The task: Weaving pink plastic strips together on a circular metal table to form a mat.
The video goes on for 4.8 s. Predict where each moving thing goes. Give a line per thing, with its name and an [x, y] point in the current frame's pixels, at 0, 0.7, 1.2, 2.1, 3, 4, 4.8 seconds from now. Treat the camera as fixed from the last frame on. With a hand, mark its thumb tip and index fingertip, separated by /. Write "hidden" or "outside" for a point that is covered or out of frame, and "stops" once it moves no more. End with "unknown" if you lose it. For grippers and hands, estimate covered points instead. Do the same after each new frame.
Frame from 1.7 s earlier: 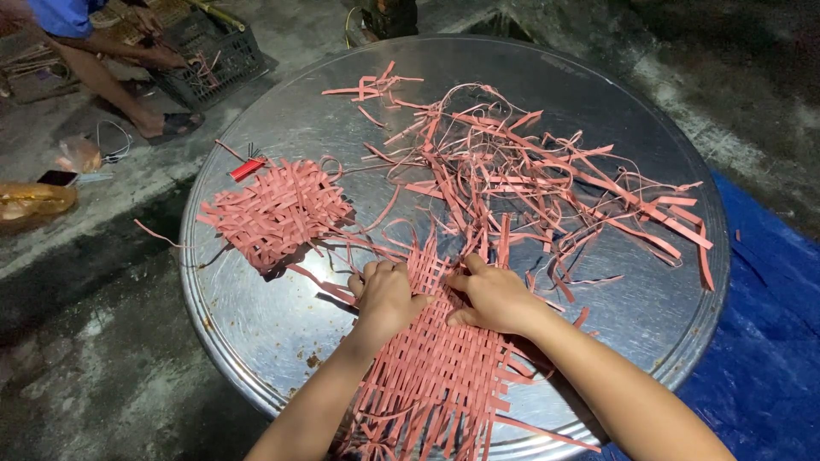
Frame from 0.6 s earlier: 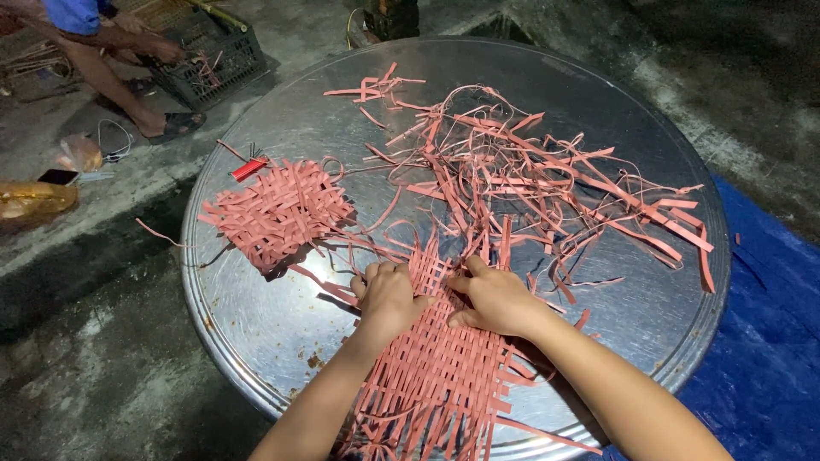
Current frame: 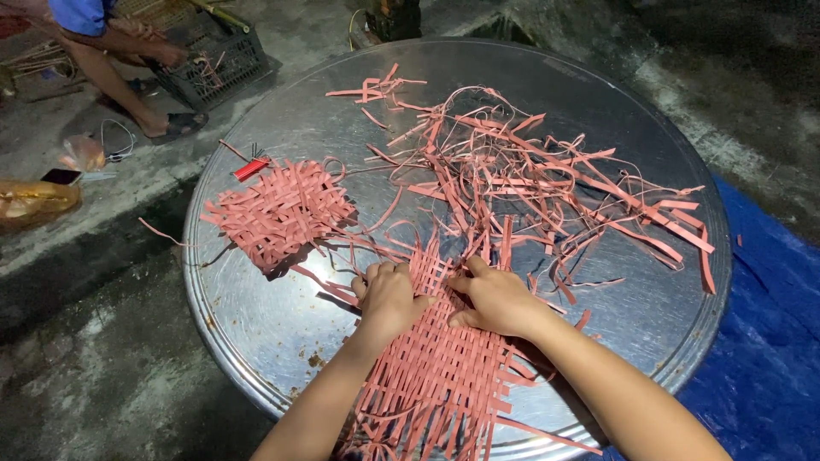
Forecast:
left hand: [426, 298]/[406, 279] [426, 299]/[407, 281] [421, 310]/[411, 284] [282, 328]/[288, 328] [288, 332]/[293, 329] [394, 299]/[392, 300] [425, 279]/[422, 256]

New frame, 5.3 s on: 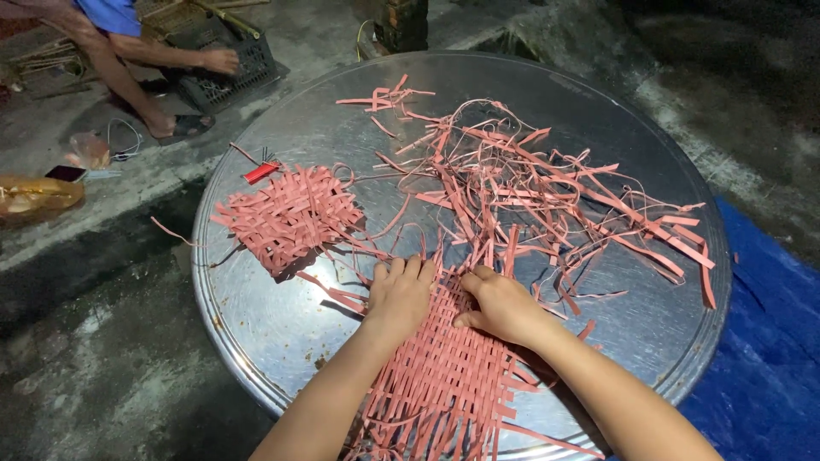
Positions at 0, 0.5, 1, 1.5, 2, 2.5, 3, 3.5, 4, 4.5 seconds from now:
large pink woven mat: [438, 356] [438, 356] [438, 355] [408, 312] [340, 277] [298, 271] [396, 301] [446, 312] [463, 319] [464, 323]
tangled pile of pink strips: [523, 190] [523, 190] [523, 190] [523, 190] [523, 190] [525, 185] [548, 173] [553, 172] stops
left hand: [431, 282]/[428, 265] [430, 262]/[414, 258] [425, 261]/[419, 261] [357, 228]/[357, 236] [267, 209]/[257, 222] [212, 203]/[207, 217] [317, 248]/[314, 233] [393, 244]/[388, 252] [418, 260]/[399, 264] [420, 269]/[375, 242]
right hand: [459, 324]/[465, 291] [463, 327]/[469, 295] [460, 324]/[470, 293] [523, 262]/[537, 247] [508, 233]/[512, 231] [465, 276]/[457, 262] [515, 237]/[512, 229] [534, 223]/[527, 213] [585, 211]/[574, 203] [586, 214]/[574, 207]

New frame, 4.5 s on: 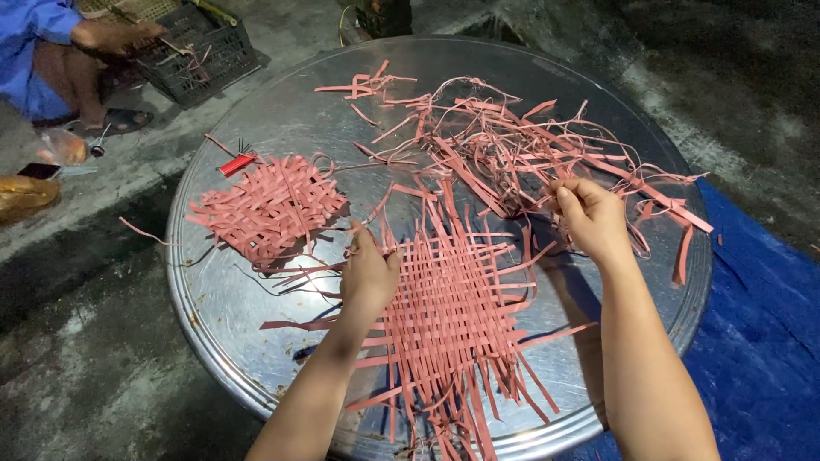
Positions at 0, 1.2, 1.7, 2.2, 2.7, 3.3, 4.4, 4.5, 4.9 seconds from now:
left hand: [397, 251]/[352, 226] [238, 263]/[227, 259] [259, 251]/[225, 248] [257, 242]/[241, 240] [264, 235]/[254, 230] [225, 226]/[224, 222] [392, 173]/[410, 160] [393, 172]/[411, 163] [390, 139]/[386, 147]
right hand: [563, 191]/[552, 185] [557, 195]/[546, 190] [560, 197]/[550, 191] [551, 194]/[545, 189] [429, 321]/[428, 302] [450, 367]/[430, 342] [453, 365]/[428, 332] [452, 368]/[429, 333] [453, 366]/[426, 326]

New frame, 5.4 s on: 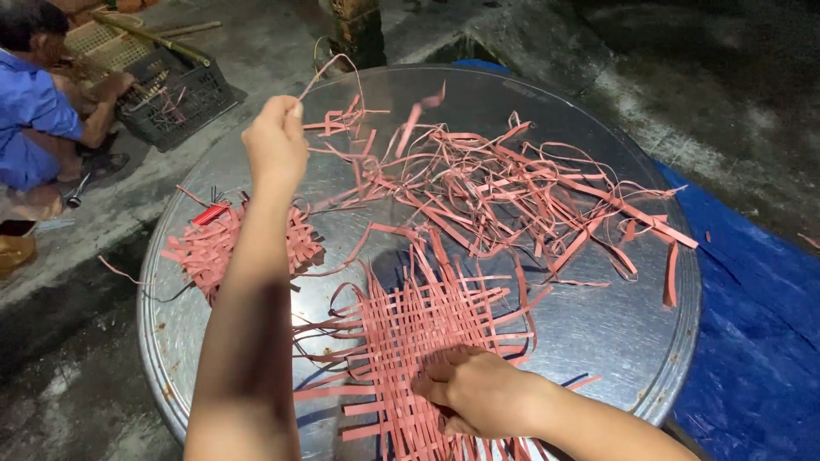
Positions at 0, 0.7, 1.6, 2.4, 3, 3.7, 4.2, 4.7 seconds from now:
long pink plastic strip: [307, 90] [276, 123] [366, 241] [392, 259] [378, 256] [357, 261] [341, 255] [344, 254]
left hand: [291, 109]/[302, 112] [292, 143]/[298, 146] [389, 247]/[381, 255] [294, 173]/[337, 187] [275, 174]/[312, 177] [304, 150]/[325, 164] [251, 159]/[282, 172] [245, 165]/[276, 175]
right hand: [443, 428]/[413, 386] [422, 403]/[411, 371] [459, 382]/[439, 393] [446, 376]/[431, 371] [434, 389]/[434, 391] [431, 414]/[420, 415] stops

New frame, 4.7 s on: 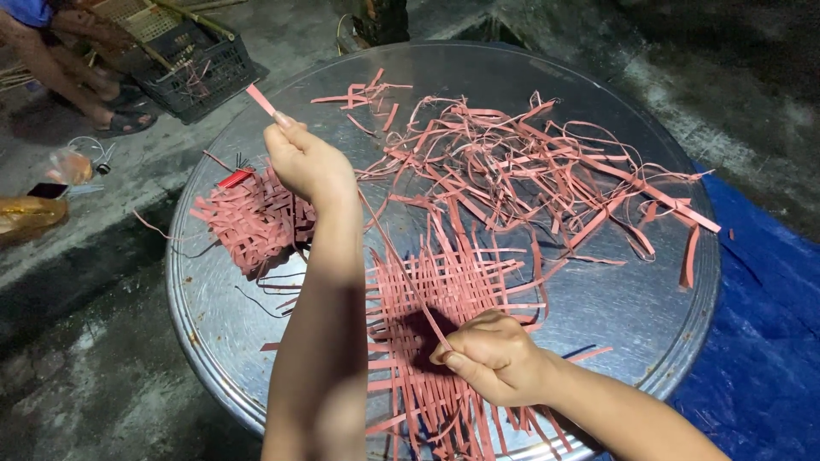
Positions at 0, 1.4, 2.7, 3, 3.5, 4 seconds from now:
long pink plastic strip: [368, 209] [503, 225] hidden hidden hidden hidden
left hand: [275, 120]/[304, 134] [460, 177]/[465, 184] [438, 289]/[421, 270] [437, 288]/[424, 272] [441, 290]/[420, 276] [435, 287]/[418, 279]
right hand: [447, 354]/[435, 361] [521, 256]/[513, 228] [455, 273]/[459, 269] [456, 274]/[459, 269] [443, 282]/[448, 266] [444, 280]/[445, 264]

